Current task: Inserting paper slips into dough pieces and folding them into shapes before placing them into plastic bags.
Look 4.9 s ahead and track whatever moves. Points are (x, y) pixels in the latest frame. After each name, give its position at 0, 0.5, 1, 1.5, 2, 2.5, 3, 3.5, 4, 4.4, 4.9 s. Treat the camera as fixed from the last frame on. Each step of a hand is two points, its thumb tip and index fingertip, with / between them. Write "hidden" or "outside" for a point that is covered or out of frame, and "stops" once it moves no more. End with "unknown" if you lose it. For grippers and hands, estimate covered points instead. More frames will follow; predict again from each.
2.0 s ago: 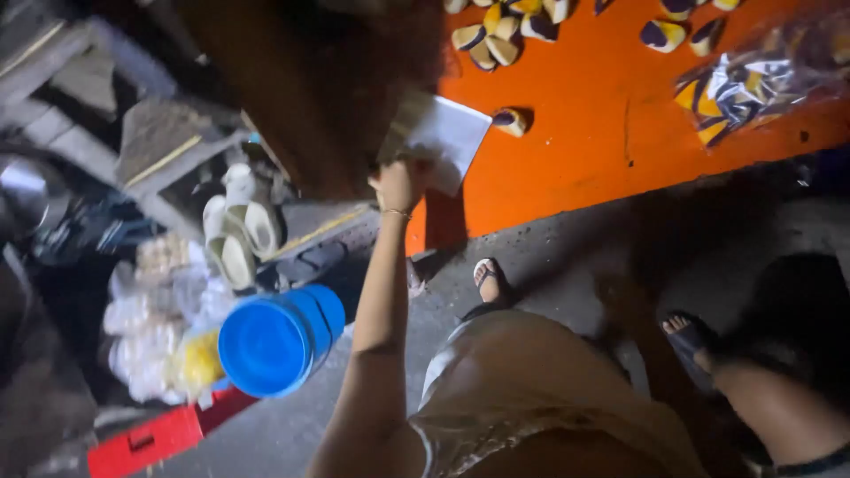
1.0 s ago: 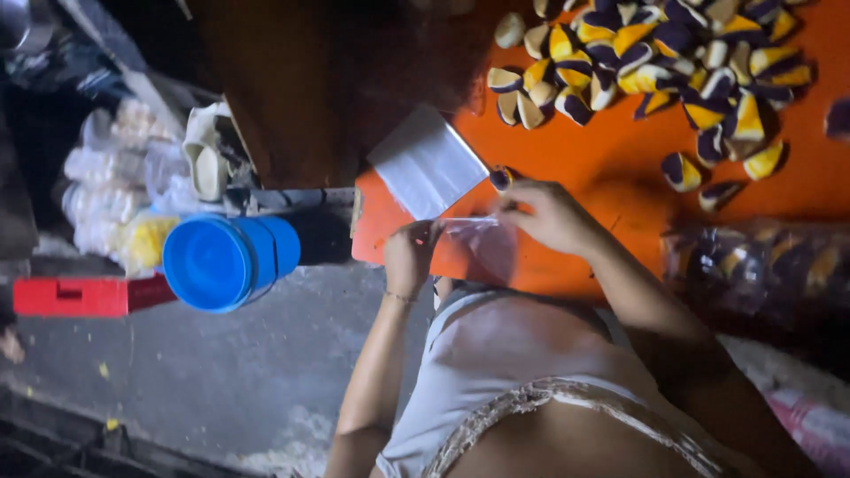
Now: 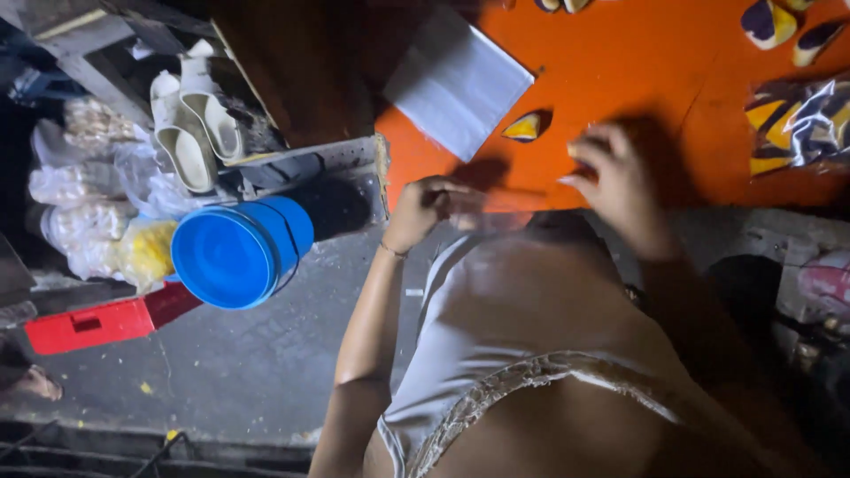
clear plastic bag: (498, 212) (555, 230) (570, 208) (541, 190) (542, 209) (487, 203) (496, 214) (445, 192) (497, 163) (545, 132) (521, 204)
purple and yellow folded dough piece: (582, 149) (600, 108) (579, 124) hidden hidden hidden hidden hidden hidden hidden hidden
purple and yellow folded dough piece: hidden outside (568, 118) (542, 170) (512, 229) (467, 229) (487, 248) (428, 211) (477, 185) (521, 172) (515, 239)
purple and yellow folded dough piece: outside outside outside outside outside outside (535, 64) hidden hidden hidden hidden
purple and yellow folded dough piece: outside outside outside outside outside outside outside outside (542, 129) (498, 128) (477, 207)
purple and yellow folded dough piece: (817, 42) (817, 42) (817, 42) (817, 42) (817, 42) (817, 42) (817, 42) (817, 42) (817, 42) (717, 43) (600, 44)
left hand: (452, 198)/(468, 192) (513, 216)/(542, 203) (545, 176)/(561, 170) (566, 196)/(564, 188) (526, 156)/(542, 187) (459, 194)/(461, 193) (474, 213)/(474, 216) (419, 176)/(422, 173) (473, 142)/(472, 140) (525, 126)/(521, 120) (502, 200)/(495, 192)
right hand: (567, 178)/(572, 150) (609, 9)/outside (573, 135)/(567, 112) (560, 192)/(546, 192) (537, 250)/(526, 226) outside (553, 67)/(539, 55) outside (516, 161)/(540, 121) (665, 74)/(674, 62) (611, 48)/(618, 33)

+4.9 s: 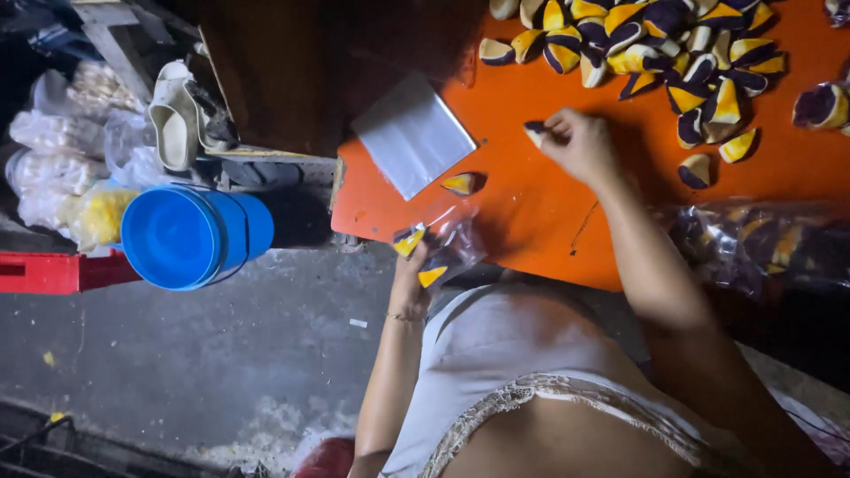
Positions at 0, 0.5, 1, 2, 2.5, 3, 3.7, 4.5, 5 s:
clear plastic bag: (445, 246) (421, 239) (395, 226) (450, 247) (432, 238) (462, 212) (551, 215) (662, 234) (662, 234)
clear plastic bag: hidden hidden hidden hidden hidden hidden hidden (501, 224) (410, 212)
purple and yellow folded dough piece: (433, 275) (402, 267) (364, 255) (438, 276) (415, 267) (441, 237) (540, 248) hidden hidden
purple and yellow folded dough piece: (409, 240) (387, 228) (363, 212) (417, 239) (398, 229) (435, 194) (512, 204) hidden hidden
purple and yellow folded dough piece: (538, 133) (566, 100) (531, 125) (519, 159) (515, 162) hidden hidden hidden hidden
purple and yellow folded dough piece: (640, 84) (624, 97) (586, 104) (544, 180) (525, 166) hidden hidden hidden hidden
left hand: (426, 237)/(428, 231) (397, 234)/(410, 220) (371, 224)/(381, 214) (432, 233)/(435, 228) (410, 226)/(417, 222) (458, 205)/(452, 195) (534, 217)/(532, 203) (468, 216)/(474, 214) (382, 192)/(385, 203)
right hand: (545, 138)/(551, 128) (609, 102)/(629, 83) (536, 135)/(530, 120) (539, 184)/(541, 168) (517, 168)/(512, 156) (474, 209)/(482, 178) (574, 227)/(580, 223) (527, 212)/(541, 193) (454, 166)/(441, 159)

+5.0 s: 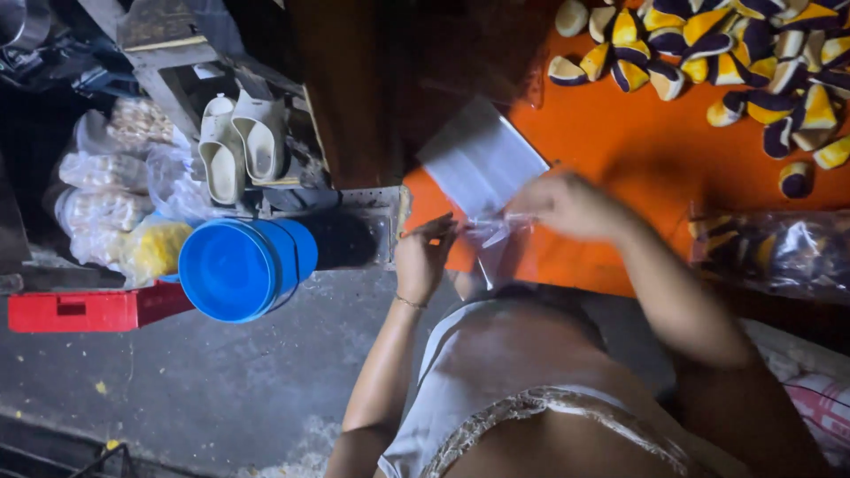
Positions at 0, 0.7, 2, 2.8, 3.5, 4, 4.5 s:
clear plastic bag: (491, 246) (486, 236) (525, 280) (480, 232) (578, 221) (535, 223) (478, 228)
purple and yellow folded dough piece: (566, 70) (544, 109) (518, 303) (469, 250) (589, 236) (536, 248) (459, 259)
purple and yellow folded dough piece: hidden (646, 79) (646, 79) (592, 31) (626, 184) (535, 197) (429, 219)
left hand: (462, 227)/(462, 237) (493, 188)/(499, 187) (541, 282)/(540, 278) (461, 217)/(462, 225) (593, 195)/(585, 203) (552, 211)/(544, 196) (450, 231)/(460, 221)
right hand: (534, 195)/(522, 190) (529, 137)/(547, 111) (528, 316)/(527, 295) (591, 47)/(595, 21) (600, 199)/(593, 186) (554, 195)/(552, 182) (628, 95)/(645, 79)

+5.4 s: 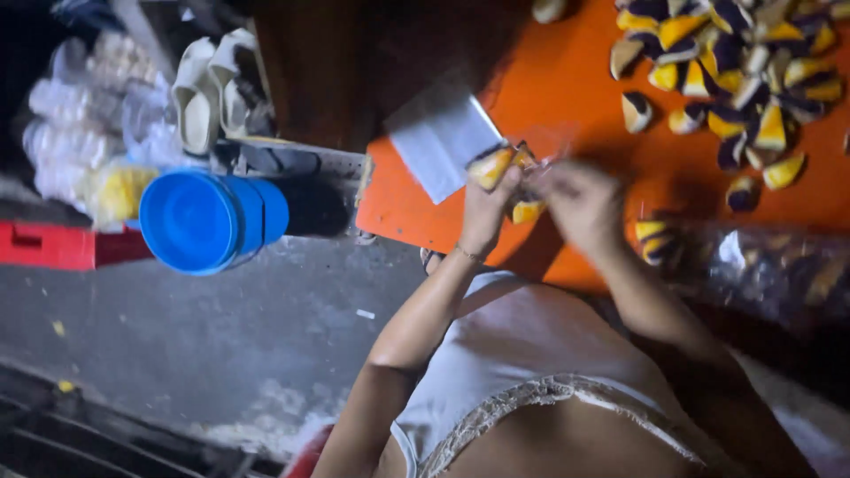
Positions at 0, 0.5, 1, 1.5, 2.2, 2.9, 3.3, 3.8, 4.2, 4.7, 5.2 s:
clear plastic bag: (521, 179) (525, 189) (532, 224) (788, 238) (678, 254) stops
clear plastic bag: hidden hidden hidden hidden (436, 166) (503, 228) (526, 212) (551, 225) (513, 236) (468, 236) (468, 244)
purple and yellow folded dough piece: (527, 210) (505, 232) (515, 265) hidden hidden hidden hidden hidden hidden hidden hidden
purple and yellow folded dough piece: (490, 166) (478, 170) (500, 210) hidden hidden hidden hidden hidden hidden hidden hidden
purple and yellow folded dough piece: hidden hidden hidden hidden hidden hidden hidden hidden hidden (558, 80) (545, 58)
left hand: (523, 167)/(509, 155) (493, 177)/(506, 171) (531, 224)/(535, 201) (712, 266)/(684, 193) (432, 180)/(426, 164) (484, 212)/(487, 207) (490, 243)/(499, 230) (501, 196)/(498, 198) (456, 232)/(479, 221) (424, 213)/(451, 210) (425, 222)/(448, 220)
right hand: (538, 176)/(537, 169) (547, 230)/(557, 215) (510, 265)/(534, 233) outside unknown

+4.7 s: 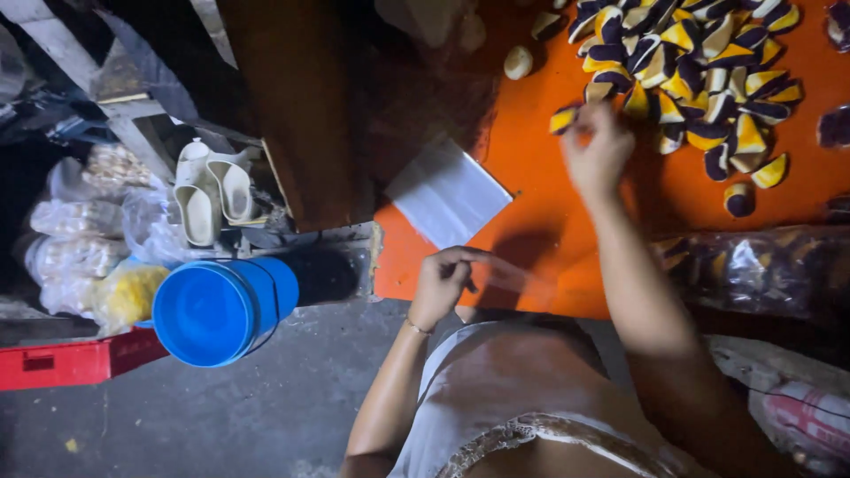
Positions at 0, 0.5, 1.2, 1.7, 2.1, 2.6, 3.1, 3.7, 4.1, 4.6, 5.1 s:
clear plastic bag: (511, 281) (511, 289) (510, 286) (492, 263) (555, 267) (532, 233) (514, 275) (469, 247) (454, 236) (477, 214) (610, 233)
purple and yellow folded dough piece: (619, 135) (619, 135) (619, 135) (619, 135) (619, 135) (619, 135) (619, 135) (619, 135) (600, 145) (581, 181) (577, 223)
purple and yellow folded dough piece: (564, 119) (545, 101) (544, 125) (503, 197) (529, 278) (502, 254) (498, 306) (443, 268) (432, 258) (458, 245) (594, 266)
left hand: (463, 266)/(489, 259) (463, 274)/(486, 268) (462, 285)/(481, 272) (476, 244)/(488, 226) (558, 238)/(545, 209) (510, 229)/(509, 231) (486, 268)/(483, 271) (432, 230)/(437, 235) (423, 222)/(429, 228) (449, 206)/(457, 212) (591, 234)/(581, 225)
right hand: (582, 123)/(583, 114) (543, 109)/(545, 95) (553, 131)/(571, 125) (501, 206)/(509, 186) (531, 296)/(534, 257) (569, 236)/(565, 221) (643, 95)/(615, 75) (589, 194)/(598, 169) (587, 146)/(592, 126) (580, 191)/(585, 169) (607, 222)/(596, 209)

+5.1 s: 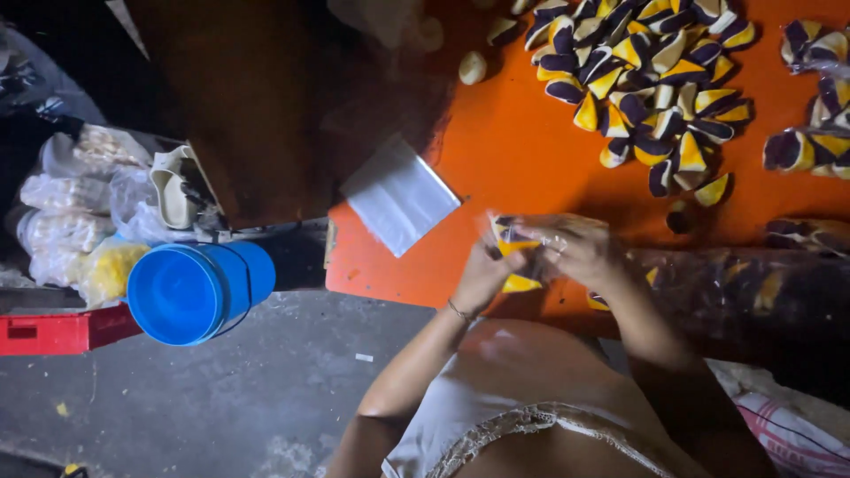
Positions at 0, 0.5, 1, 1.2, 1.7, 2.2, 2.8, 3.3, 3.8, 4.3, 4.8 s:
clear plastic bag: (538, 250) (444, 254) (403, 272) (399, 273) (410, 272) (470, 285) (523, 225) (381, 279) (373, 291) (388, 281) (390, 279)
purple and yellow folded dough piece: (515, 236) (409, 253) (363, 266) (356, 263) (370, 263) (435, 285) (497, 220) (339, 275) (328, 284) (349, 274) (352, 275)
purple and yellow folded dough piece: (521, 281) (430, 287) (385, 301) (375, 302) (385, 302) (455, 318) (501, 253) (359, 307) (350, 317) (369, 307) (373, 308)
purple and yellow folded dough piece: hidden hidden hidden (515, 171) (542, 179) (502, 195) (458, 213) (453, 232) (428, 247) (385, 292) (385, 292)
purple and yellow folded dough piece: hidden hidden hidden hidden hidden hidden hidden (497, 235) (457, 227) (463, 247) (447, 261)
left hand: (526, 249)/(521, 238) (417, 248)/(428, 234) (375, 272)/(389, 258) (368, 273)/(382, 259) (383, 273)/(393, 266) (444, 289)/(452, 271) (500, 229)/(482, 199) (362, 282)/(369, 263) (354, 294)/(364, 270) (366, 280)/(377, 267) (370, 278)/(379, 269)
right hand: (528, 241)/(515, 229) (614, 116)/(616, 101) (573, 113)/(584, 99) (524, 172)/(517, 167) (564, 187)/(543, 166) (639, 155)/(632, 128) (619, 234)/(618, 225) (492, 246)/(488, 227) (444, 237)/(461, 227) (455, 247)/(460, 236) (447, 271)/(443, 261)

